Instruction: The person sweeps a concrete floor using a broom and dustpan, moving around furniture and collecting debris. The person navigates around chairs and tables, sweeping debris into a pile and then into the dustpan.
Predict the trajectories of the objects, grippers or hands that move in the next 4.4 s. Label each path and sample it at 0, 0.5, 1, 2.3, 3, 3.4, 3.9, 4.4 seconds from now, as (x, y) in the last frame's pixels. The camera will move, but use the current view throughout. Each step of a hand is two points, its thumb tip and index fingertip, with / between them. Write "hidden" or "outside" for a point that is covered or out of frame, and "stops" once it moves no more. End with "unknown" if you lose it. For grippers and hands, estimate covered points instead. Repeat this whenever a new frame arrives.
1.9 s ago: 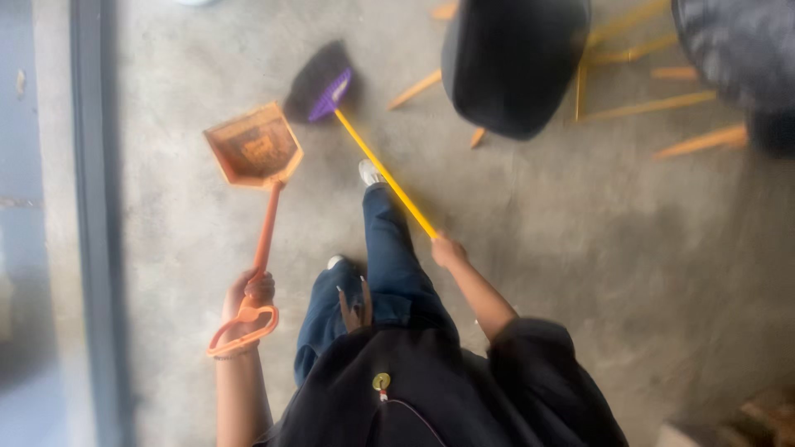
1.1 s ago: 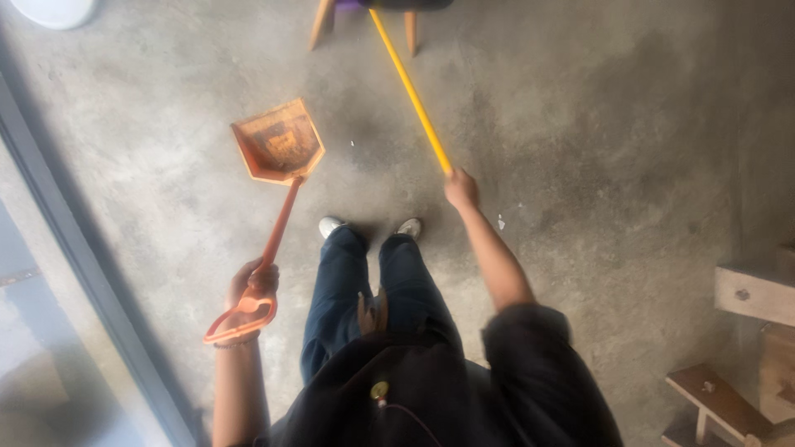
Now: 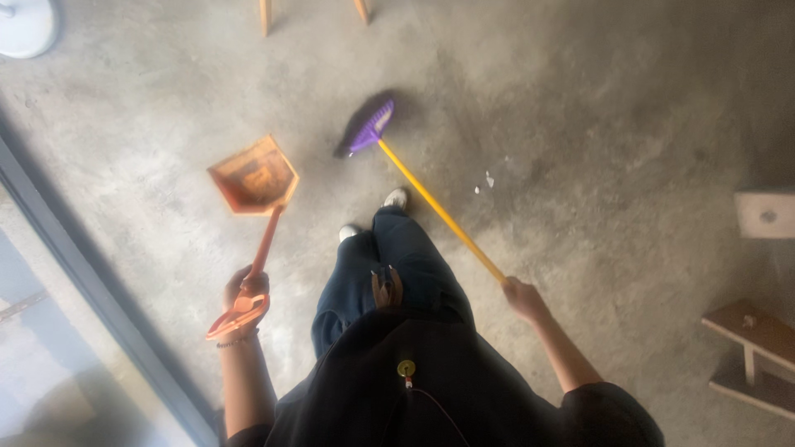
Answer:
purple broom with yellow handle: (416, 184) (392, 179) (602, 173) (657, 209) (540, 265) (666, 178) (661, 158) outside
orange long-handled dustpan: (266, 202) (291, 220) (371, 201) (432, 171) (540, 135) (592, 69) (647, 3) outside
left hand: (247, 266)/(248, 272) (275, 272)/(277, 279) (352, 250)/(358, 253) (394, 207)/(400, 212) (480, 133)/(478, 141) (528, 77)/(528, 85) (594, 19)/(598, 18) (682, 3)/(687, 7)
right hand: (502, 280)/(504, 281) (455, 211)/(459, 202) (651, 219)/(660, 220) (666, 254)/(674, 251) (504, 348)/(489, 359) (622, 210)/(606, 216) (619, 200)/(606, 207) (773, 174)/(773, 179)

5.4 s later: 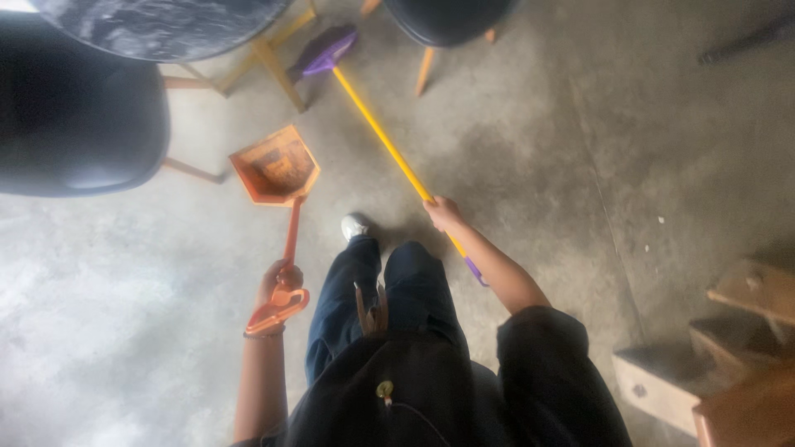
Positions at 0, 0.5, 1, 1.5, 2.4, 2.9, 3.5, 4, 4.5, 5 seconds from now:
purple broom with yellow handle: (378, 130) (370, 115) (384, 100) (383, 158) (516, 297) (612, 343) (677, 328) (600, 203) (701, 317) (645, 339)
orange long-handled dustpan: (286, 194) (277, 174) (304, 177) (306, 218) (397, 208) (523, 225) (565, 240) (564, 200) (602, 182) (705, 245)
left hand: (283, 261)/(284, 271) (262, 254)/(265, 264) (285, 255)/(292, 262) (273, 286)/(279, 294) (344, 252)/(340, 262) (449, 258)/(456, 270) (511, 255)/(511, 262) (515, 218)/(513, 225) (559, 206)/(556, 210) (660, 227)/(657, 227)
right hand: (416, 192)/(419, 201) (425, 192)/(432, 187) (461, 174)/(464, 176) (439, 229)/(446, 219) (546, 383)/(545, 390) (659, 402)/(663, 407) (685, 388)/(680, 405) (611, 249)/(614, 261) (730, 373)/(737, 384) (576, 421)/(564, 428)

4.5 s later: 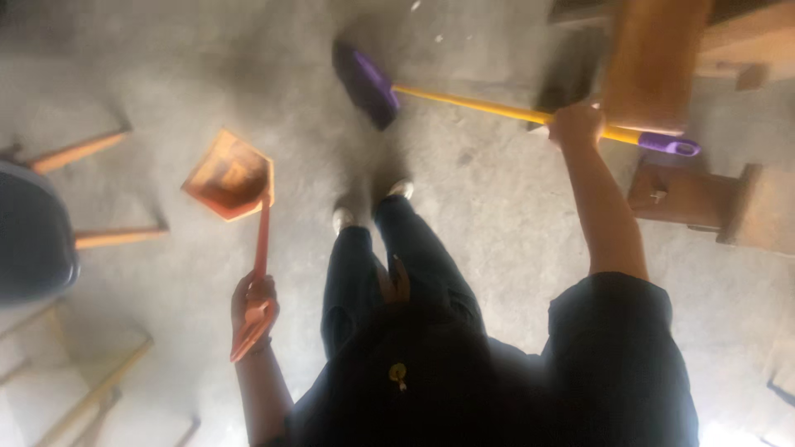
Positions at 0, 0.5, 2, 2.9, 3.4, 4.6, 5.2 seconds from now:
purple broom with yellow handle: (478, 106) (485, 155) (477, 32) outside outside outside outside
orange long-handled dustpan: (248, 202) (375, 101) outside outside outside outside outside
left hand: (251, 270)/(252, 281) (320, 167)/(317, 174) outside outside outside outside outside
right hand: (542, 119)/(560, 116) (507, 284)/(508, 296) (490, 157)/(485, 172) outside (466, 26)/(469, 38) outside outside

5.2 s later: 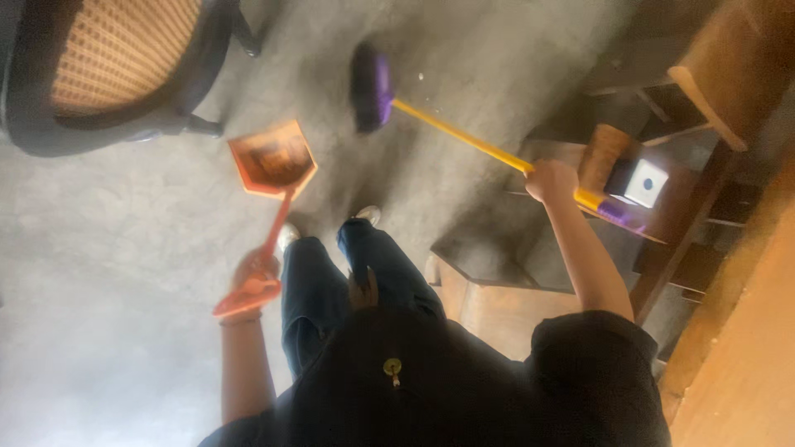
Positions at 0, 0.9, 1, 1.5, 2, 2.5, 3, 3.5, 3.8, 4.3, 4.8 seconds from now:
purple broom with yellow handle: (466, 137) (438, 170) (475, 156) (507, 101) (444, 72) (479, 143) (414, 251) (467, 152) (517, 8) (479, 105) (376, 258)
orange long-handled dustpan: (282, 185) (292, 132) (301, 132) (331, 85) (322, 7) outside (475, 36) (470, 12) outside outside (452, 184)
left hand: (263, 244)/(261, 250) (263, 218)/(256, 229) (276, 211)/(268, 227) (289, 165)/(280, 180) (274, 83)/(276, 92) (319, 29)/(305, 29) (390, 17)/(387, 32) outside outside outside (414, 141)/(410, 131)
right hand: (526, 175)/(534, 177) (502, 188)/(511, 181) (539, 176)/(550, 171) (559, 167)/(570, 174) (488, 114)/(497, 126) (480, 241)/(480, 255) (371, 367)/(365, 372) (456, 218)/(453, 232) (495, 67)/(491, 85) (421, 172)/(408, 182) (260, 261)/(240, 255)

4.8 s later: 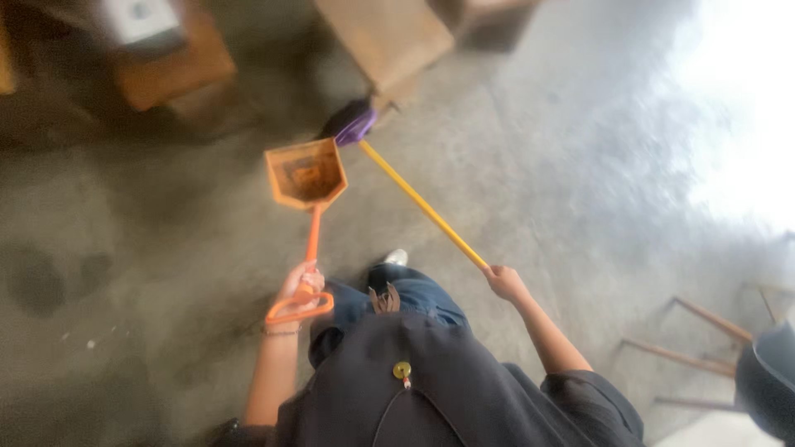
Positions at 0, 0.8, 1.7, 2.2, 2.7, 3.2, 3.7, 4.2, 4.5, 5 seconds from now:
purple broom with yellow handle: (407, 187) (553, 158) (694, 11) outside outside outside outside outside outside outside
orange long-handled dustpan: (312, 200) (506, 119) outside outside outside outside outside outside outside outside
left hand: (315, 255)/(312, 264) (487, 148)/(477, 151) outside outside outside outside outside outside outside outside
right hand: (479, 263)/(484, 274) (566, 239)/(554, 257) (711, 80)/(697, 95) outside outside outside outside outside outside outside

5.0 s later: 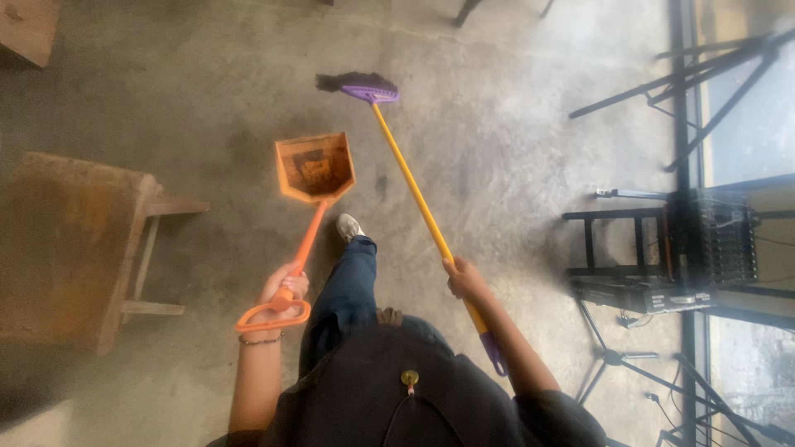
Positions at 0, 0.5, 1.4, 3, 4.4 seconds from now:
purple broom with yellow handle: (416, 196) (341, 44) outside (390, 111) (487, 31)
orange long-handled dustpan: (319, 195) (254, 88) outside (269, 64) (405, 41)
left hand: (297, 262)/(299, 271) (265, 166)/(266, 176) (220, 63)/(222, 69) (299, 157)/(294, 165) (401, 98)/(399, 102)
right hand: (445, 260)/(448, 271) (383, 99)/(390, 115) outside (431, 148)/(438, 152) (487, 67)/(485, 85)

